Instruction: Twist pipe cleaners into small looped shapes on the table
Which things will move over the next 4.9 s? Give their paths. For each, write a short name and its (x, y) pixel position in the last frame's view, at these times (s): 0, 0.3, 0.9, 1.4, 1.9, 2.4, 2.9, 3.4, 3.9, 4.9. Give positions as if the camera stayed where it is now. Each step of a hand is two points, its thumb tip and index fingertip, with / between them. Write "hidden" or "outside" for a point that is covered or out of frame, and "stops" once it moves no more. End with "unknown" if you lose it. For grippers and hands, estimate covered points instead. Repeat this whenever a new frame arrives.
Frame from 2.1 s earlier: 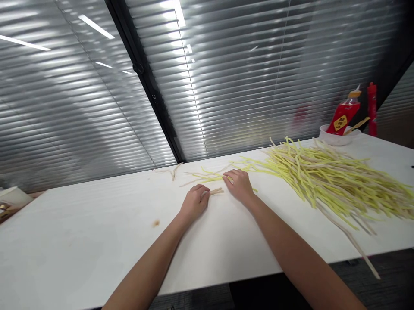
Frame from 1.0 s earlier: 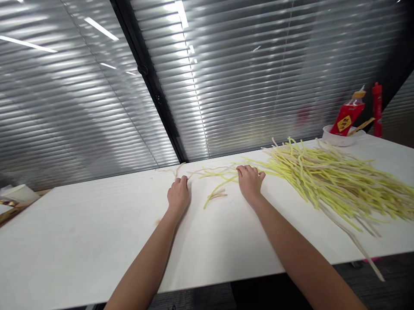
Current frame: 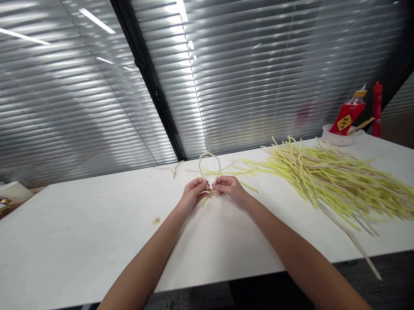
long beige pipe cleaner: (209, 154) (211, 155) (213, 155) (216, 156) (224, 160) (225, 163) (230, 170) (227, 185) (225, 188) (208, 199)
left hand: (208, 182)/(207, 186) (210, 184)/(210, 186) (211, 185)/(210, 185) (212, 187)/(212, 188) (215, 191)/(216, 192) (217, 194)/(217, 198) (218, 193)/(217, 196) (216, 189)/(218, 196) (215, 190)/(217, 193) (211, 190)/(211, 191)
right hand: (213, 187)/(214, 187) (212, 189)/(212, 189) (213, 190)/(212, 188) (214, 192)/(214, 185) (215, 196)/(212, 183) (215, 199)/(212, 186) (218, 177)/(219, 180) (215, 182)/(216, 184) (215, 182)/(214, 187) (215, 185)/(213, 184)

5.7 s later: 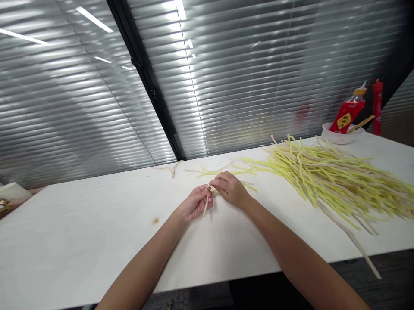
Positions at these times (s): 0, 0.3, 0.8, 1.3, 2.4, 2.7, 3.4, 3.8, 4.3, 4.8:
long beige pipe cleaner: (207, 199) (211, 197) (211, 190) (210, 190) (210, 191) (210, 191) (213, 191) (214, 189) (209, 167) (208, 167)
left hand: (210, 189)/(209, 191) (211, 188)/(209, 189) (208, 193)/(208, 191) (210, 193)/(210, 194) (209, 190)/(206, 195) (207, 190)/(206, 194) (208, 193)/(210, 195) (208, 195)/(212, 198) (198, 180)/(199, 182) (205, 184)/(206, 186)
right hand: (215, 185)/(210, 187) (215, 186)/(209, 186) (215, 189)/(210, 191) (214, 189)/(210, 190) (214, 189)/(213, 193) (215, 188)/(214, 192) (217, 189)/(217, 193) (218, 188)/(219, 193) (228, 177)/(225, 178) (212, 189)/(211, 191)

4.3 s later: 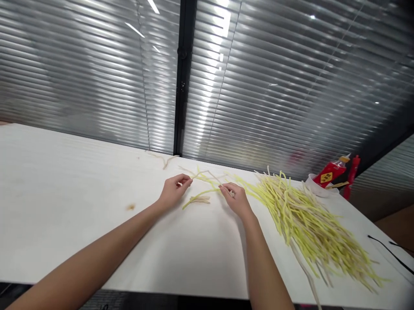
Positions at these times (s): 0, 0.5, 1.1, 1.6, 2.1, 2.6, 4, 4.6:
long beige pipe cleaner: (207, 172) (207, 172) (211, 182) (224, 177) (223, 177) (221, 178) (218, 178) (216, 184)
left hand: (193, 182)/(192, 183) (199, 188)/(198, 190) (202, 191)/(204, 195) (201, 196)/(203, 196) (200, 188)/(198, 191) (159, 168)/(157, 165) (204, 199)/(206, 201) (203, 208)/(204, 210)
right hand: (221, 189)/(218, 189) (204, 194)/(201, 197) (197, 199)/(197, 207) (213, 187)/(210, 190) (212, 188)/(210, 190) stops

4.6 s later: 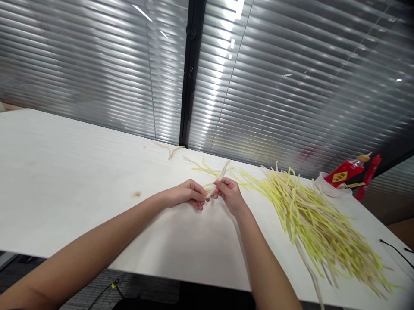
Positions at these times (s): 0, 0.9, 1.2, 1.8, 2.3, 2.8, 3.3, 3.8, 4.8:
long beige pipe cleaner: (221, 177) (204, 199) (201, 198) (198, 194) (200, 191) (230, 177) (220, 182) (217, 183) (204, 181)
left hand: (207, 200)/(208, 202) (203, 179)/(208, 178) (202, 178)/(203, 178) (204, 180)/(201, 179) (204, 179)/(204, 177) (205, 180)/(207, 176) (201, 173)/(204, 176) (201, 173)/(204, 180) (208, 181)/(206, 188)
right hand: (216, 182)/(215, 185) (202, 197)/(207, 202) (201, 197)/(203, 200) (197, 195)/(197, 200) (199, 192)/(199, 195) (223, 176)/(221, 176) (209, 183)/(209, 180) (211, 185)/(208, 182) (205, 187)/(210, 193)

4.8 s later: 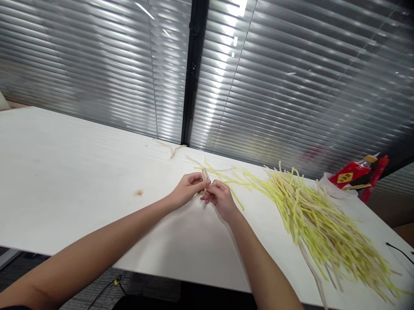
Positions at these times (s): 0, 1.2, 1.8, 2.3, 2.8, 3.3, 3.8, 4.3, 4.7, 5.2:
long beige pipe cleaner: (206, 180) (204, 181) (202, 180) (202, 181) (202, 181) (205, 183) (199, 177) (196, 172) (204, 179) (203, 176)
short folded beige pipe cleaner: hidden hidden hidden hidden hidden (211, 193) (214, 183) (212, 190) (216, 175) (206, 179)
left hand: (211, 181)/(208, 187) (207, 179)/(206, 187) (208, 181)/(203, 187) (204, 182)/(203, 188) (205, 180)/(199, 185) (207, 178)/(205, 184) (204, 175)/(202, 180) (200, 169)/(201, 171) (207, 178)/(205, 184) (207, 180)/(205, 183)
right hand: (207, 187)/(212, 192) (205, 187)/(204, 186) (204, 190)/(201, 193) (203, 193)/(198, 198) (203, 191)/(200, 194) (213, 194)/(210, 190) (217, 188)/(216, 192) (217, 197)/(221, 200) (217, 180)/(215, 181) (210, 186)/(205, 177)

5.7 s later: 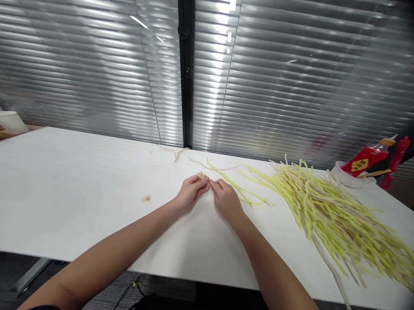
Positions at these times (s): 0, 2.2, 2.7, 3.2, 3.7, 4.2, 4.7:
long beige pipe cleaner: (203, 177) outside outside outside hidden hidden hidden
short folded beige pipe cleaner: (207, 179) hidden outside hidden hidden hidden hidden
yellow pipe cleaner: (228, 179) (228, 179) (228, 179) (225, 172) (222, 173) (226, 171) (229, 167)
wavy beige pipe cleaner: (210, 167) (210, 167) (210, 167) (195, 166) (191, 168) (183, 179) (181, 176)
right hand: (214, 187)/(207, 181) (218, 188)/(216, 183) (237, 183)/(235, 185) (229, 178)/(228, 177) (224, 179)/(222, 176) (234, 175)/(233, 174) (247, 172)/(245, 166)

